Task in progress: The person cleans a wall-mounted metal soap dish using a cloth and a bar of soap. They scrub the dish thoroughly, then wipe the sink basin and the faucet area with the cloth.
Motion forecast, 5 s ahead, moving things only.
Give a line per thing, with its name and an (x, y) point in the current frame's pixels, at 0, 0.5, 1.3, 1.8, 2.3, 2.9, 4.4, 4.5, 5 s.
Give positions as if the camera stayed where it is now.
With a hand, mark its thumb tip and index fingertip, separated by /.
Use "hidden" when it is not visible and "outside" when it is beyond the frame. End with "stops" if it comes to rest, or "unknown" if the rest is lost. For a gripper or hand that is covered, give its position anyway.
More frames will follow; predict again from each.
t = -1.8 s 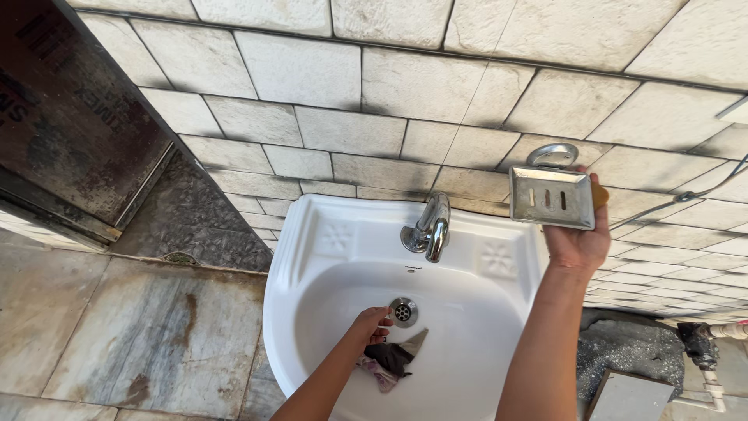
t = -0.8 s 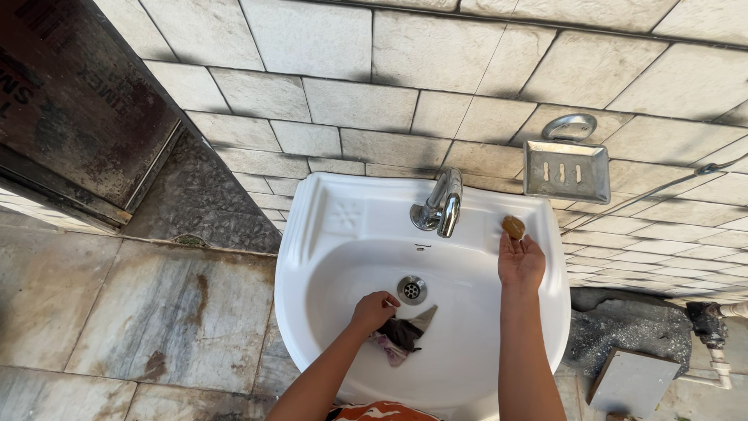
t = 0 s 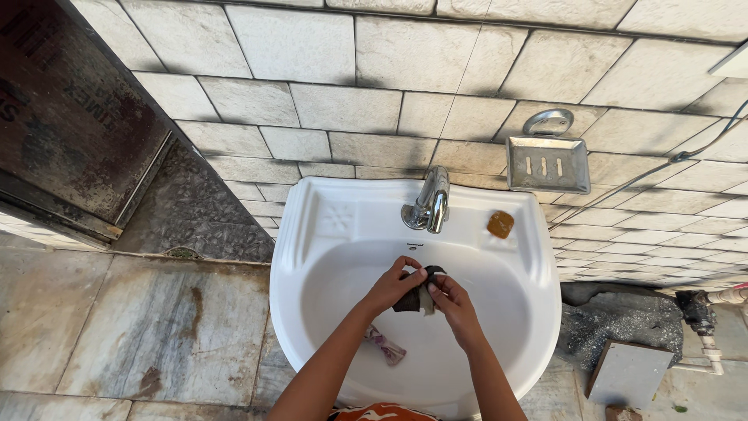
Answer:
purple and white patterned cloth: (387, 346) (387, 346) (367, 333) (419, 281) (445, 272) (409, 271) (406, 260) (424, 268) (435, 262)
black and grey rag: (416, 294) (431, 278) (384, 287) (366, 298) stops
left hand: (421, 273)/(416, 272) (409, 261)/(415, 271) (366, 296)/(362, 274) (413, 285)/(415, 271) (431, 279)/(431, 264) (423, 244)/(428, 254) (409, 226)/(416, 230) (424, 231)/(428, 236) (438, 252)/(439, 252)
right hand: (433, 286)/(426, 283) (434, 280)/(439, 278) (374, 342)/(371, 327) (442, 275)/(439, 271) (455, 271)/(461, 242) (437, 232)/(434, 219) (413, 255)/(399, 258) (433, 257)/(423, 257) (463, 206)/(472, 195)

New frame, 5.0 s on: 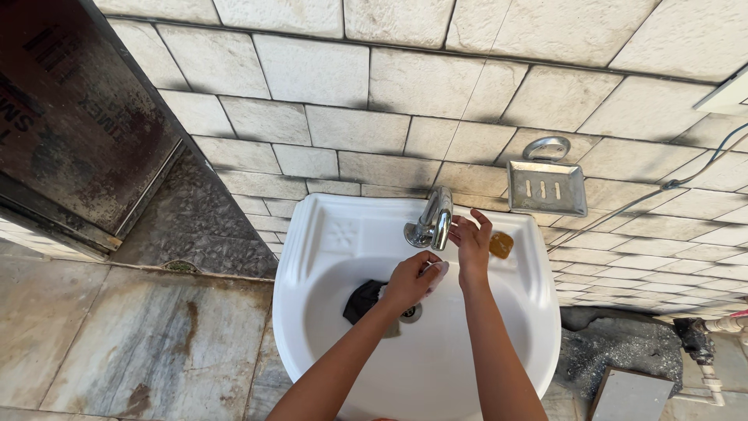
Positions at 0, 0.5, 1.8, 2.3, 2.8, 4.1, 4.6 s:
purple and white patterned cloth: (435, 274) (489, 250) (565, 191) (548, 199) (548, 193) (569, 188) (515, 185)
left hand: (438, 265)/(439, 265) (508, 305)/(527, 278) (512, 195)/(501, 210) (510, 196)/(500, 210) (509, 197)/(500, 212) (494, 199)/(500, 206) (493, 202)/(500, 207)
right hand: (461, 223)/(470, 213) (523, 275)/(507, 260) (514, 209)/(520, 187) (565, 193)/(578, 196) (534, 200)/(546, 201) (602, 169)/(601, 168) (514, 201)/(520, 188)

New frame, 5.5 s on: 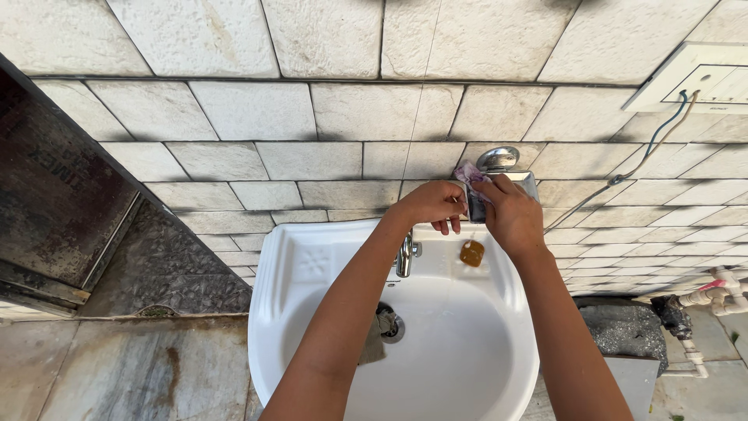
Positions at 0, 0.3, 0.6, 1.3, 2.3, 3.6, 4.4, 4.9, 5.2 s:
purple and white patterned cloth: (472, 179) (521, 177) (502, 193) (530, 208) (495, 240) (556, 198) (474, 202) (508, 201) (529, 188)
right hand: (490, 201)/(477, 187) (538, 196)/(525, 180) (507, 212)/(500, 200) (540, 198)/(540, 189) (519, 221)/(513, 203) (559, 216)/(577, 196) (483, 218)/(479, 194) (516, 234)/(509, 203) (529, 186)/(545, 170)

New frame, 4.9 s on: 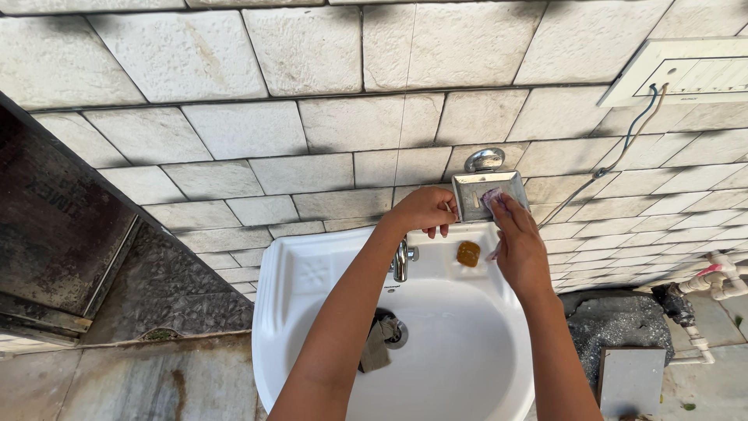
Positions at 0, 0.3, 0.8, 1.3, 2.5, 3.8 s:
purple and white patterned cloth: (493, 201) (511, 187) (471, 197) (497, 181) (479, 190) (451, 192)
right hand: (503, 232)/(494, 203) (511, 186)/(524, 169) (475, 214)/(473, 197) (508, 202)/(499, 183) (511, 208)/(489, 183) (473, 194)/(459, 185)

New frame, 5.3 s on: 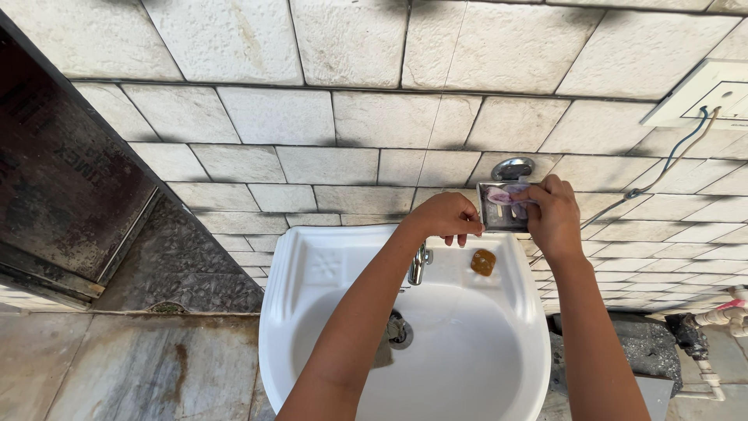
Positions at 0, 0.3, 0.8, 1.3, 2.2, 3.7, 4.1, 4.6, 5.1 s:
amber bar of soap: (483, 262) (483, 262) (483, 262) (483, 262) (483, 262) hidden hidden (517, 286) (513, 253)
purple and white patterned cloth: (505, 195) (512, 196) (504, 196) (499, 197) (490, 214) (497, 242) (477, 247) (467, 236) (454, 253)
left hand: (482, 230)/(475, 236) (481, 230)/(474, 236) (481, 229)/(474, 235) (480, 230)/(473, 235) (493, 211)/(480, 217) (477, 206)/(478, 216) (477, 209)/(464, 223) (474, 208)/(457, 218) (476, 219)/(455, 223)
right hand: (528, 206)/(516, 197) (536, 201)/(524, 192) (524, 202)/(513, 191) (516, 206)/(507, 197) (501, 219)/(505, 216) (536, 251)/(524, 253) (454, 282)/(467, 267) (505, 276)/(511, 267) (480, 211)/(491, 185)

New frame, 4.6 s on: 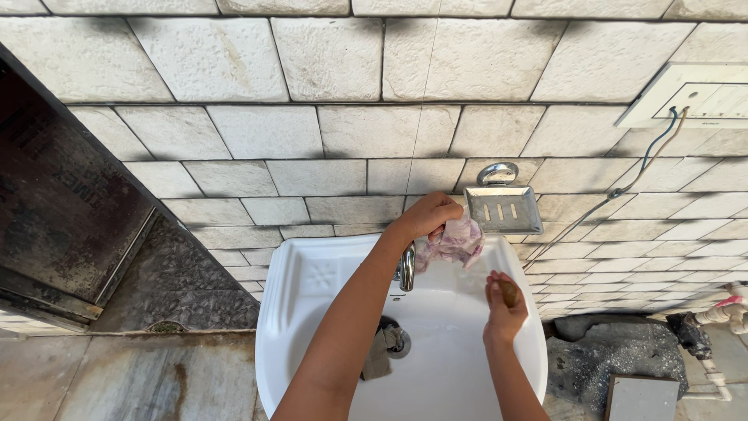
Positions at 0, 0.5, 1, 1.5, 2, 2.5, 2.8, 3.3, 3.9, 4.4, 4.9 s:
amber bar of soap: (507, 291) (501, 259) (493, 220) hidden hidden hidden hidden (470, 213) (543, 252) (512, 242) (543, 216)
purple and white patterned cloth: (453, 242) (442, 259) stops
right hand: (495, 282)/(499, 272) (466, 217)/(476, 192) (497, 226)/(508, 203) (465, 230)/(471, 205) (472, 221)/(489, 195) (483, 212)/(498, 186) (471, 239)/(474, 218) (469, 219)/(484, 193) (563, 239)/(568, 231) (529, 227)/(515, 206) (539, 218)/(530, 196)

